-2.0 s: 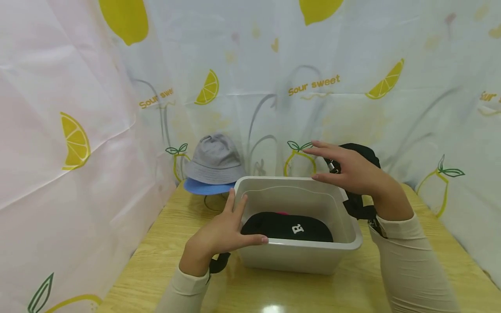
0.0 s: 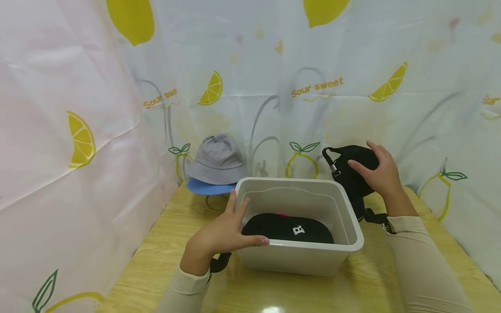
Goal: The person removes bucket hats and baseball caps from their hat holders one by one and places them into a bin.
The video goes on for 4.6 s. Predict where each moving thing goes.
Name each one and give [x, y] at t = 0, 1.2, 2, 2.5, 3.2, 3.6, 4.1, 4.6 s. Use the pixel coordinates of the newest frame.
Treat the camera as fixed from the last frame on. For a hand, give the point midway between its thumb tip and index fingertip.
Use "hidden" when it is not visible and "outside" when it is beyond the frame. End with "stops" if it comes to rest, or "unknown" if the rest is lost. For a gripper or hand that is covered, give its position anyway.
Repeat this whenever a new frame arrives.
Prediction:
black baseball cap with buckle strap: [355, 171] [354, 172] [353, 173] [353, 173] [356, 171] [360, 171] [365, 167] [372, 166]
right hand: [357, 151] [367, 156] [370, 159] [372, 158] [374, 158] [377, 156] [386, 154] [393, 153]

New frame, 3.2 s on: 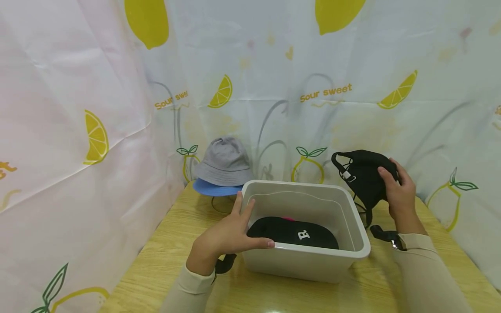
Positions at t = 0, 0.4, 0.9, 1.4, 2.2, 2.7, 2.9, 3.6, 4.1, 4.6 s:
black baseball cap with buckle strap: [367, 176] [370, 175] [376, 171] [384, 171] [392, 163] [398, 154] [398, 152] [396, 144] [382, 145] [367, 151]
right hand: [382, 164] [385, 162] [394, 161] [401, 159] [410, 152] [420, 140] [423, 137] [421, 122] [405, 121] [390, 125]

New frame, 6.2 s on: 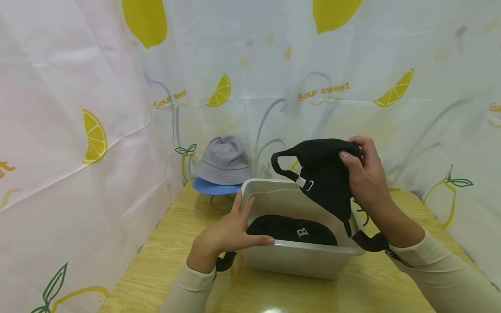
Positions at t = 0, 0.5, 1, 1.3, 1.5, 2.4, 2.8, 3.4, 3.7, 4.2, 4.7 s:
black baseball cap with buckle strap: [326, 172] [320, 183] [311, 189] [306, 194] [303, 199] [293, 216] [290, 220] [288, 222] [286, 222] [285, 224] [282, 227]
right hand: [341, 148] [334, 156] [318, 162] [307, 168] [300, 174] [281, 195] [274, 205] [276, 213] [280, 216] [275, 222] [271, 228]

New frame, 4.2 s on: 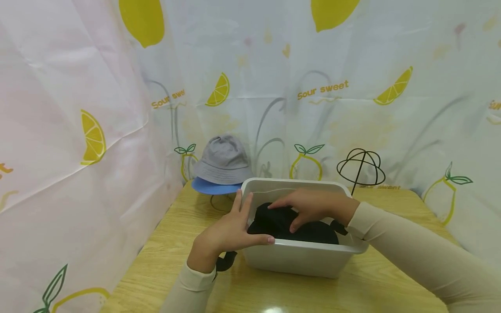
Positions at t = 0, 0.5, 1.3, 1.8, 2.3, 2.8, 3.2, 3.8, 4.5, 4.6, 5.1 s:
black baseball cap with buckle strap: [285, 223] [282, 226] [277, 229] [277, 231] [278, 229] [278, 231] [280, 232] [291, 230] stops
right hand: [275, 221] [271, 227] [268, 237] [265, 239] [266, 238] [266, 238] [266, 236] [267, 221] [294, 194] [299, 192] [326, 183]

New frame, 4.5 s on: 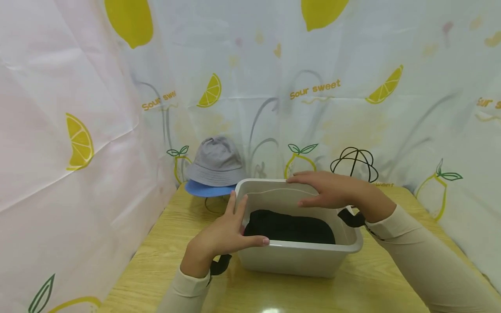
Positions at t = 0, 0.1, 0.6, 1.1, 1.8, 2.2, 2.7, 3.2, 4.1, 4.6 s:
left hand: [253, 216] [253, 216] [253, 216] [253, 216] [254, 217] [254, 217] [254, 218] [255, 219] [252, 216] [235, 168]
right hand: [288, 195] [293, 192] [319, 182] [335, 194] [330, 203] [328, 207] [326, 212] [327, 216] stops

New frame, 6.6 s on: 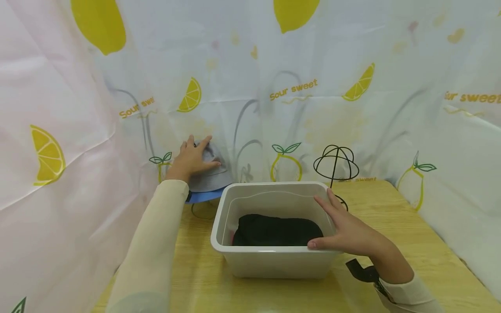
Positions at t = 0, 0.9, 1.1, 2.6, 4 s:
gray bucket hat: [206, 167] [204, 166] [204, 165] [207, 144] [240, 149]
left hand: [210, 150] [205, 151] [204, 148] [200, 124] [231, 128]

